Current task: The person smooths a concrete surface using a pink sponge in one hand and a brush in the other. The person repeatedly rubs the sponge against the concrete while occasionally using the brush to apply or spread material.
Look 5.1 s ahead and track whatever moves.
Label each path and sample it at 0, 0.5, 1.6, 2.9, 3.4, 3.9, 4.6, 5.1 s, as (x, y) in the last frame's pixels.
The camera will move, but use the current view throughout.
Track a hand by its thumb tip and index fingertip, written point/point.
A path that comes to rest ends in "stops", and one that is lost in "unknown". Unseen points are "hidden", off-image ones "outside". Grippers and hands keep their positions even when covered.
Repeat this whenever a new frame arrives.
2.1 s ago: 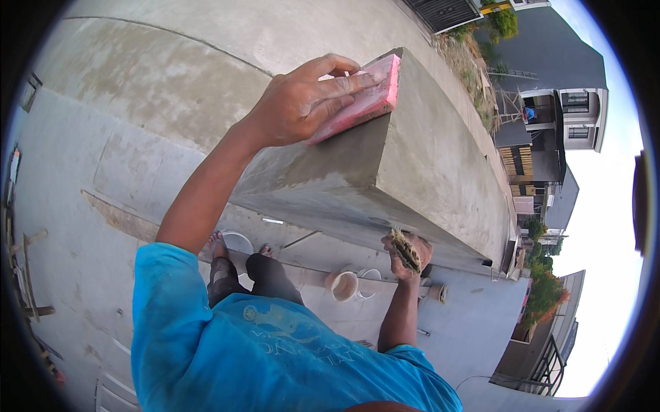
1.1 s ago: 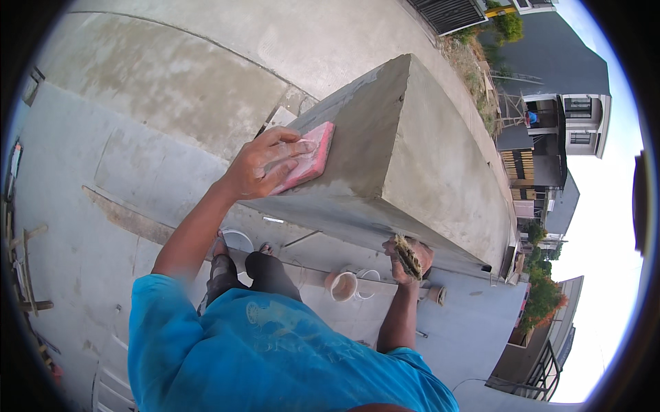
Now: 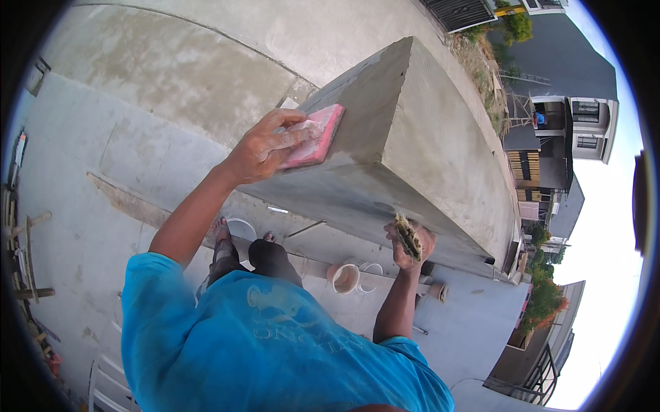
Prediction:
pink rectangular sponge float: (310, 137) (316, 147) (359, 99) (337, 106) (369, 93) (346, 142) (253, 207) (306, 189)
cement-stained paintbrush: (408, 239) (412, 238) (415, 231) (411, 236) (414, 232) (418, 232) (376, 210) (376, 231)
left hand: (291, 139)/(314, 125) (295, 147)/(325, 135) (358, 79)/(375, 66) (343, 91)/(351, 72) (354, 100)/(369, 77) (324, 145)/(340, 129) (247, 208)/(248, 188) (304, 197)/(280, 177)
right hand: (392, 231)/(394, 226) (391, 230)/(395, 224) (393, 228)/(394, 220) (389, 228)/(393, 222) (391, 227)/(393, 220) (392, 225)/(395, 217) (363, 223)/(372, 205) (372, 251)/(383, 232)

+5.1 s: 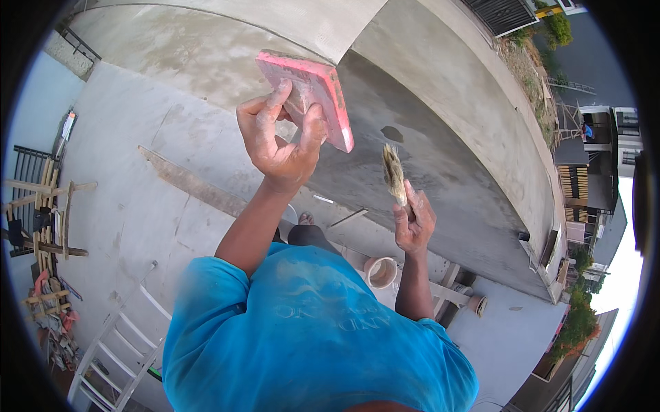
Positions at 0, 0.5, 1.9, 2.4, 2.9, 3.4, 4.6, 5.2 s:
pink rectangular sponge float: (309, 98) (360, 135) (331, 136) (332, 151) (328, 151) (280, 101) (319, 77) (334, 62)
cement-stained paintbrush: (396, 180) (396, 202) (359, 218) (352, 218) (351, 215) (431, 180) (406, 172) (409, 172)
left hand: (310, 110)/(285, 81) (360, 138)/(357, 121) (334, 135)/(334, 114) (328, 152)/(339, 121) (327, 150)/(334, 125) (253, 103)/(266, 75) (317, 75)/(330, 60) (323, 65)/(340, 47)
right hand: (392, 204)/(402, 181) (400, 222)/(405, 203) (371, 234)/(371, 214) (368, 234)/(366, 215) (367, 234)/(365, 212) (410, 195)/(416, 182) (403, 187)/(407, 166) (403, 188)/(407, 169)

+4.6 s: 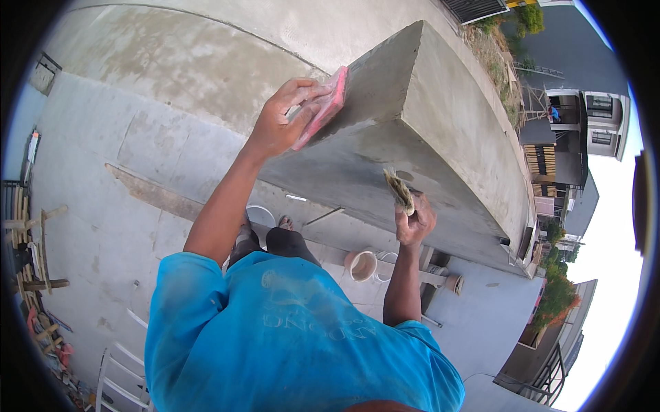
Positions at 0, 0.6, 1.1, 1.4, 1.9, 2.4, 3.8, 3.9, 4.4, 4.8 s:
pink rectangular sponge float: (322, 107) (340, 93) (245, 174) (247, 224) (260, 248) (418, 244) (474, 76) (463, 67) (478, 122) (428, 84)
cement-stained paintbrush: (401, 194) (404, 193) (381, 192) (269, 161) (218, 174) (364, 248) (217, 196) (217, 195) (219, 203) (228, 191)
left hand: (319, 104)/(334, 88) (328, 94)/(348, 76) (236, 178)/(234, 157) (214, 223)/(232, 185) (214, 244)/(220, 199) (313, 266)/(306, 279) (218, 227)/(208, 222) (218, 227)/(208, 221) (220, 228)/(207, 219) (226, 220)/(217, 210)
right hand: (398, 207)/(403, 189) (398, 209)/(402, 190) (372, 208)/(379, 190) (278, 203)/(279, 183) (294, 249)/(260, 221) (412, 286)/(456, 209) (484, 70)/(469, 41) (476, 62)/(460, 34) (482, 114)/(467, 97) (442, 74)/(422, 48)

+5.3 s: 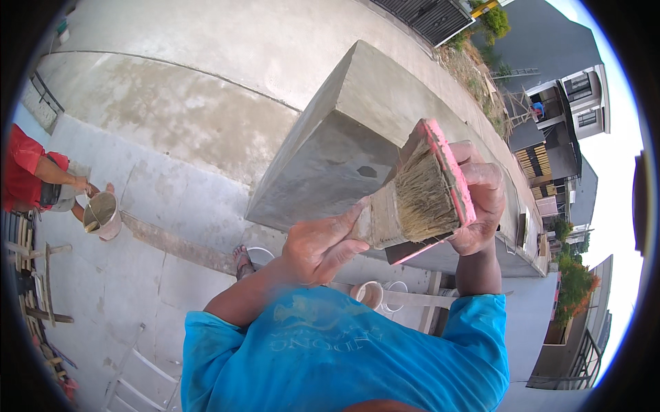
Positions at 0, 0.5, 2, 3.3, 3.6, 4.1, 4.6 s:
pink rectangular sponge float: (433, 188) (382, 59) (379, 76) (382, 121) (390, 72) (399, 69) (426, 104)
cement-stained paintbrush: (392, 214) (293, 227) (235, 211) (250, 226) (251, 222) (239, 220) (216, 203)
left hand: (354, 245)/(352, 200) (277, 256)/(272, 234) (226, 239)/(226, 221) (240, 254)/(234, 243) (238, 248)/(232, 237) (228, 249)/(219, 235) (220, 239)/(204, 225)
right hand: (437, 212)/(446, 168) (380, 42)/(370, 29) (390, 71)/(375, 53) (383, 107)/(365, 96) (384, 57)/(375, 45) (397, 54)/(390, 41) (422, 91)/(412, 76)

